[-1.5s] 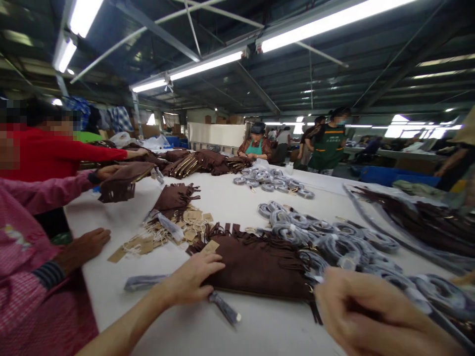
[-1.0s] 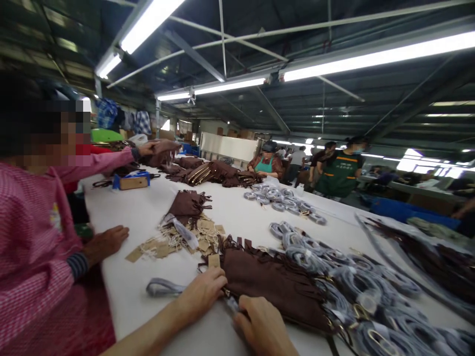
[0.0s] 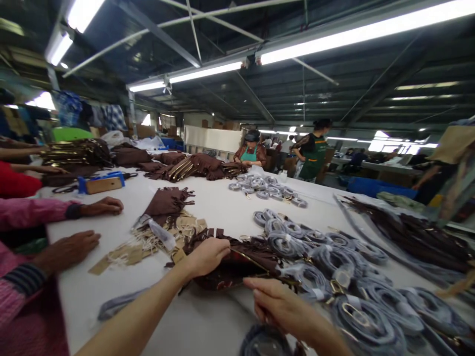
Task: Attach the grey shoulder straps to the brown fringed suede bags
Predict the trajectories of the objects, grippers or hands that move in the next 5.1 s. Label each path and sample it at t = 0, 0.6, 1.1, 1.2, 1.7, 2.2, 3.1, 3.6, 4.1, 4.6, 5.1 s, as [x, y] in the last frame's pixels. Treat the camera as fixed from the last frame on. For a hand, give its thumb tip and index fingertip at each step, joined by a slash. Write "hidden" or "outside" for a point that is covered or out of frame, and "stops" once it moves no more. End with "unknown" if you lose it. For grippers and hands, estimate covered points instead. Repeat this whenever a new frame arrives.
brown fringed suede bag: [232, 265] [232, 273] [238, 273] [237, 272] [237, 272] [237, 269] [236, 268] [228, 267] stops
coiled grey shoulder strap: [266, 343] [237, 342] [207, 346] [205, 345] [201, 345] [201, 344] [201, 339] [207, 335] [222, 345] [223, 337] [224, 339]
left hand: [227, 250]/[223, 260] [228, 258]/[220, 262] [232, 260]/[226, 265] [231, 258]/[225, 263] [234, 254]/[225, 260] [219, 289]/[231, 283] [224, 285]/[230, 289] [224, 270]/[224, 281] [240, 309]/[240, 314] [236, 301]/[235, 308] [235, 304]/[238, 307]
right hand: [250, 290]/[247, 295] [240, 285]/[235, 292] [215, 287]/[223, 302] [217, 285]/[224, 297] [224, 281]/[228, 290] [227, 280]/[232, 296] [222, 286]/[222, 302] [242, 265]/[236, 273] [248, 261]/[241, 262] [234, 271]/[228, 277] [231, 274]/[228, 281]

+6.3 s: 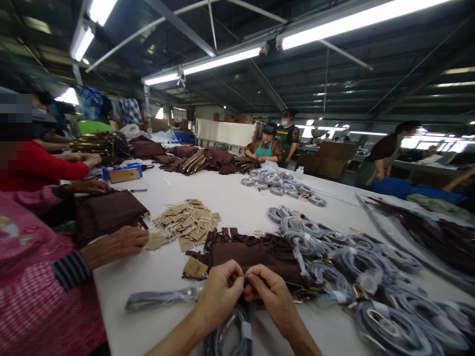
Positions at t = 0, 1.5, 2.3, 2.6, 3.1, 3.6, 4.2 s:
brown fringed suede bag: [251, 257] [251, 263] [251, 267] [258, 267] [246, 271] [236, 262] [235, 261]
coiled grey shoulder strap: [230, 333] [232, 307] hidden hidden hidden hidden hidden
left hand: [240, 279]/[242, 286] [224, 260]/[230, 268] [225, 298]/[229, 304] [266, 283]/[263, 291] [304, 281]/[307, 274] [258, 282]/[261, 291] [245, 272]/[241, 281]
right hand: [247, 274]/[245, 282] [248, 329]/[239, 326] [288, 294]/[280, 298] [316, 276]/[316, 284] [319, 286]/[299, 266] [290, 272]/[279, 271] [281, 268]/[269, 267]

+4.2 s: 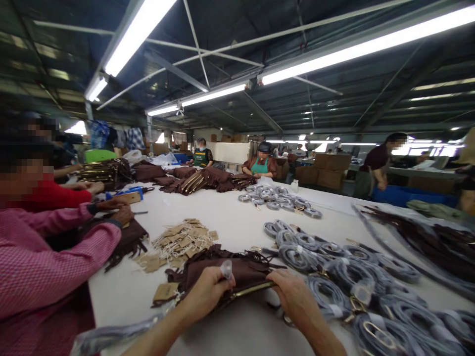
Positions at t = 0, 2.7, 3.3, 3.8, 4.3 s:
brown fringed suede bag: [226, 275] [168, 198] stops
left hand: [237, 286]/[233, 296] outside outside [340, 333]/[340, 334] [318, 282]/[306, 286]

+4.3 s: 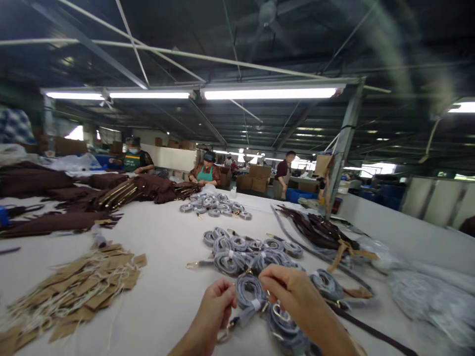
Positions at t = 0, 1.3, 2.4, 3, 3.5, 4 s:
coiled grey shoulder strap: [250, 291] [249, 292] [229, 268] [226, 267] [235, 291] [221, 298]
left hand: [240, 289]/[232, 296] [232, 328]/[234, 321] [227, 279]/[221, 283] [224, 286]/[225, 277] [221, 282]/[222, 279] [215, 269]/[220, 263]
right hand: [264, 280]/[263, 296] [260, 275]/[255, 284] [246, 278]/[243, 289] [238, 282]/[235, 293] [236, 267]/[227, 266] [211, 283]/[210, 295]

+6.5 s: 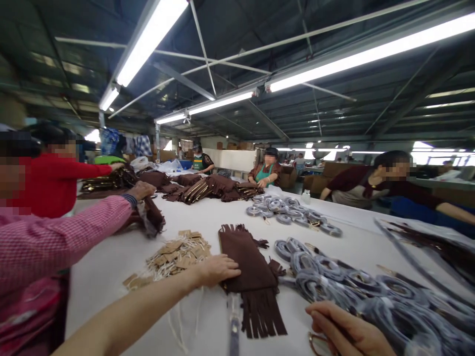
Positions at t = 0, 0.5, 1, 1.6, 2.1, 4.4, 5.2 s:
coiled grey shoulder strap: hidden hidden [343, 344] outside outside [339, 353] [339, 352]
brown fringed suede bag: [249, 272] [262, 259] [262, 270] [263, 271] [262, 269] [236, 288] [238, 287]
left hand: [228, 277]/[239, 276] [245, 251]/[249, 252] [242, 297]/[246, 284] [254, 309]/[255, 306] [265, 305]/[261, 302] [264, 321]/[279, 325] [269, 319]/[280, 317]

